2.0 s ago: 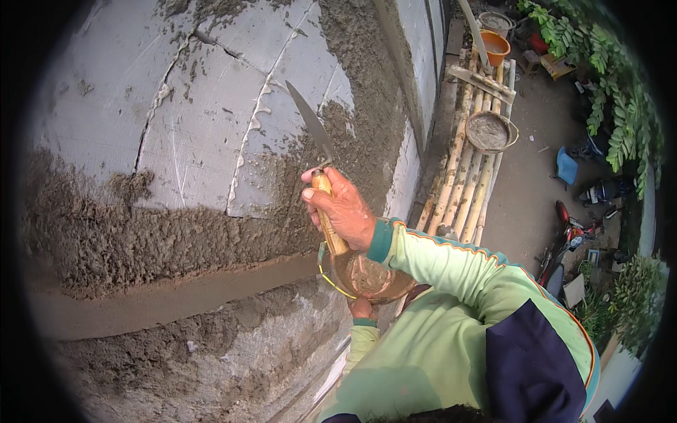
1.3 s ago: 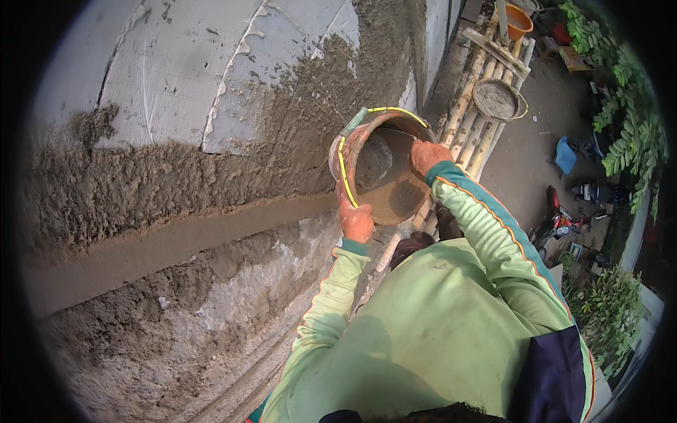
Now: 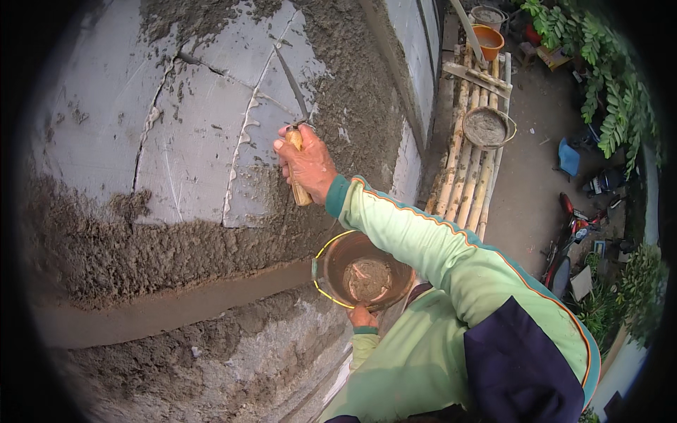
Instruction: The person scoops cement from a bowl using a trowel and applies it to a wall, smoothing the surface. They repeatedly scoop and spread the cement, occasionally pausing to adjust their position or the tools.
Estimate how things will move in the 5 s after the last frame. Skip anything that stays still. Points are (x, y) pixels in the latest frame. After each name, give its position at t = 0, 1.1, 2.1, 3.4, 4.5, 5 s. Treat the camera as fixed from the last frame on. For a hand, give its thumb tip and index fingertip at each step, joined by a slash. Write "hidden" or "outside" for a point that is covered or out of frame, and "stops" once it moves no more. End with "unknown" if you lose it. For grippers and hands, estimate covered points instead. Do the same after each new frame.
wooden-handled trowel: (297, 122) (420, 228) (396, 210) (386, 213) (395, 191) (396, 215)
brown bucket with yellow handle and green grip: (366, 270) (379, 245) (391, 230) (378, 208) (377, 188) (396, 178)
left hand: (368, 302)/(355, 295) (378, 280)/(367, 272) (378, 268)/(372, 257) (360, 249)/(354, 237) (373, 233)/(347, 212) (381, 235)/(372, 222)
right hand: (284, 148)/(288, 143) (429, 236)/(422, 243) (416, 228)/(418, 223) (406, 217)/(406, 212) (415, 197)/(419, 193) (411, 211)/(408, 229)

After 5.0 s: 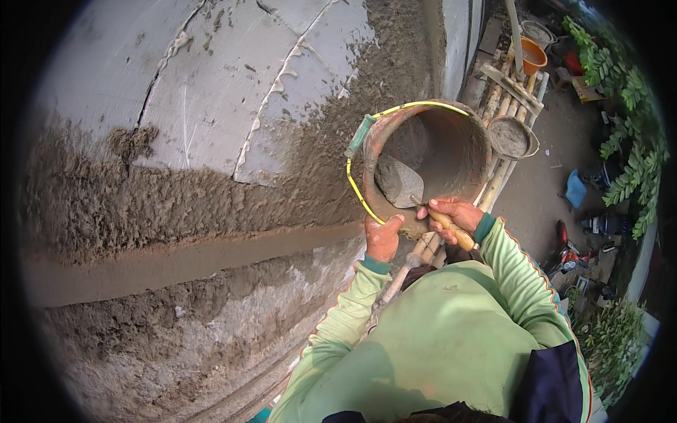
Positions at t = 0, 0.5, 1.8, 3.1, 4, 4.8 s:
wooden-handled trowel: (419, 203) (464, 155) (403, 193) (407, 247) (406, 117) (486, 179)
brown bucket with yellow handle and green grip: (425, 166) (381, 234) (394, 209) (381, 231) (364, 323) (325, 419)
left hand: (398, 220)/(391, 204) (377, 267)/(368, 260) (375, 246)/(370, 235) (382, 269)/(373, 262) (384, 330)/(385, 329) (370, 359)/(368, 358)
right hand: (435, 203)/(427, 220) (481, 170)/(458, 165) (429, 222)/(427, 212) (430, 261)/(421, 259) (397, 150)/(398, 133) (486, 195)/(489, 193)

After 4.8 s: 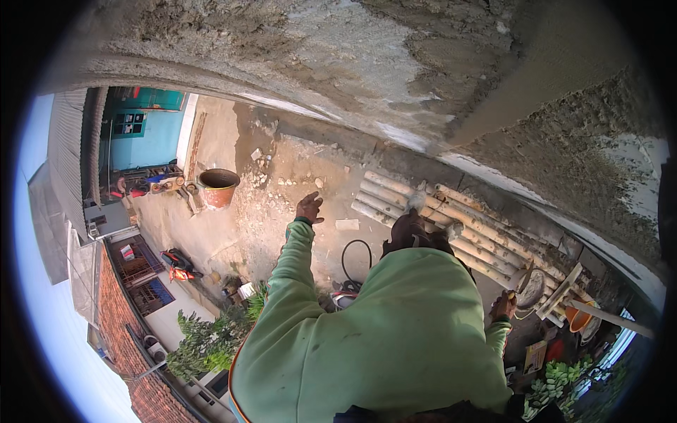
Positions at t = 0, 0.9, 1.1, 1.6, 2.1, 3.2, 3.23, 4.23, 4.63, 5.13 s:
wooden-handled trowel: (518, 291) (498, 290) (493, 297) (426, 322) (408, 308) (437, 325) (436, 325) (528, 335) (560, 325) (579, 357)
left hand: (319, 203)/(317, 197) (359, 232)/(359, 224) (364, 212)/(364, 207) (464, 179)/(476, 163) unknown
right hand: (505, 291)/(507, 293) (483, 298)/(486, 296) (482, 296)/(487, 295) (419, 317)/(417, 320) (399, 301)/(399, 304) (435, 318)/(434, 318) (433, 317)/(432, 317) (527, 331)/(525, 331) (555, 326)/(554, 324) (580, 350)/(578, 352)

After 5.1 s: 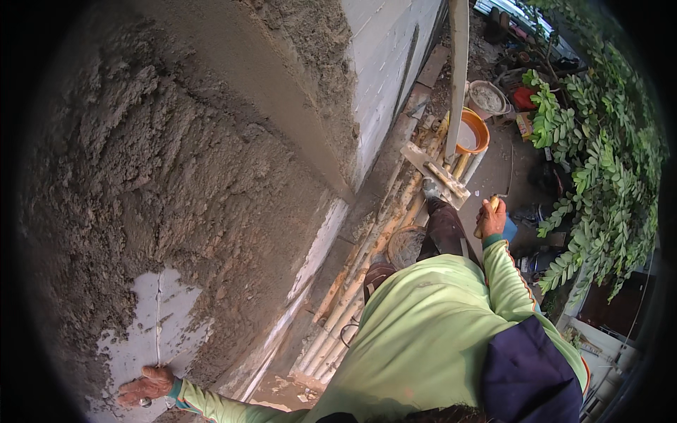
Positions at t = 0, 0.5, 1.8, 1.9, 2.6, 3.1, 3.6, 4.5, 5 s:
wooden-handled trowel: (497, 197) (489, 168) (374, 229) (376, 232) (394, 239) (403, 249) (409, 256) (414, 255) (412, 243)
clear plastic cup: hidden hidden (459, 154) (450, 147) (434, 181) (410, 250) (414, 267) (435, 215) (444, 203)
left hand: (143, 369)/(121, 390) (254, 260)/(236, 283) (376, 239)/(372, 242) (380, 242)/(377, 245) (392, 247)/(391, 251) (402, 262)/(404, 268) (406, 264)/(412, 268) (417, 254)/(423, 260) (414, 248)/(419, 252)
right hand: (484, 200)/(489, 198) (480, 174)/(482, 174) (460, 155)/(462, 157) (454, 150)/(455, 151) (443, 183)/(439, 184) (422, 248)/(416, 247) (419, 260)/(417, 260) (442, 216)/(440, 214) (444, 192)/(445, 197)

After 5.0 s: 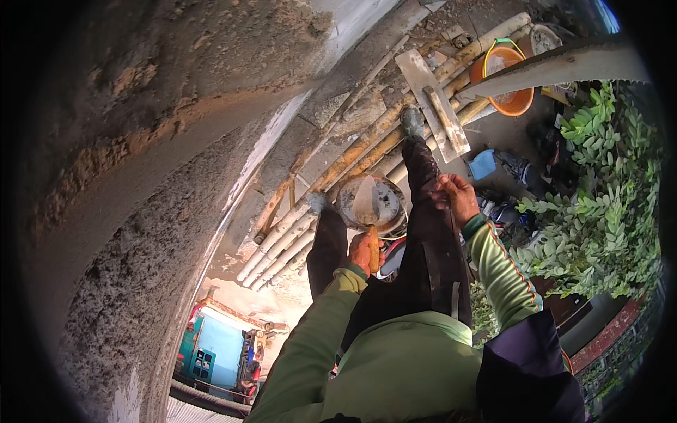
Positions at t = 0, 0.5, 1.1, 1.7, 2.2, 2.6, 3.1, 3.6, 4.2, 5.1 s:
wooden-handled trowel: (369, 220) (368, 163) (349, 132) (362, 120) (411, 126) (405, 131) (435, 142) (427, 147) (368, 173) (297, 250)
brown cement bucket with yellow handle: (370, 204) (370, 204) (370, 204) (370, 204) (396, 187) (365, 210) (335, 220) (273, 249) (276, 262) (276, 261)
left hand: (369, 232)/(376, 235) (308, 274)/(304, 268) (309, 311)/(315, 307) (370, 211)/(376, 205) (414, 215)/(416, 229) (377, 223)/(382, 224) (348, 236)/(349, 238) (281, 265)/(282, 266) (277, 271)/(279, 272) (337, 292)/(328, 291)
right hand: (444, 179)/(441, 181) (379, 190)/(381, 183) (383, 153)/(380, 141) (392, 138)/(388, 128) (428, 154)/(430, 148) (425, 157)/(430, 152) (445, 169)/(450, 166) (443, 170)/(446, 167) (390, 195)/(395, 189) (305, 253)/(307, 247)

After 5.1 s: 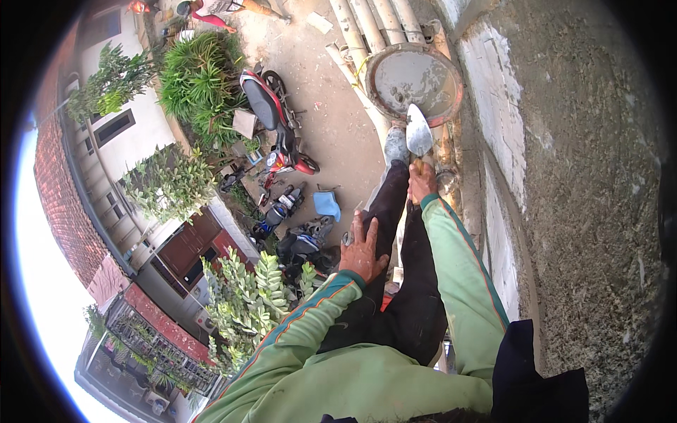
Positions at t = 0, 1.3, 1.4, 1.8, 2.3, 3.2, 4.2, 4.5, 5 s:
wooden-handled trowel: (419, 146) (415, 86) (430, 95) (419, 93) (429, 57) (411, 82) (437, 68) (441, 98) (423, 106)
left hand: (384, 259)/(373, 219) (389, 249)/(378, 213) (389, 249)/(378, 213) (386, 249)/(377, 216) (390, 252)/(380, 220) (390, 249)/(380, 220) (386, 248)/(378, 217) (387, 249)/(378, 219) (386, 243)/(380, 219)
right hand: (414, 163)/(417, 166) (421, 107)/(431, 105) (438, 118)/(450, 117) (414, 100)/(421, 107) (443, 77)/(446, 72) (425, 112)/(426, 103) (438, 95)/(442, 92) (454, 128)/(462, 119) (433, 106)/(426, 109)

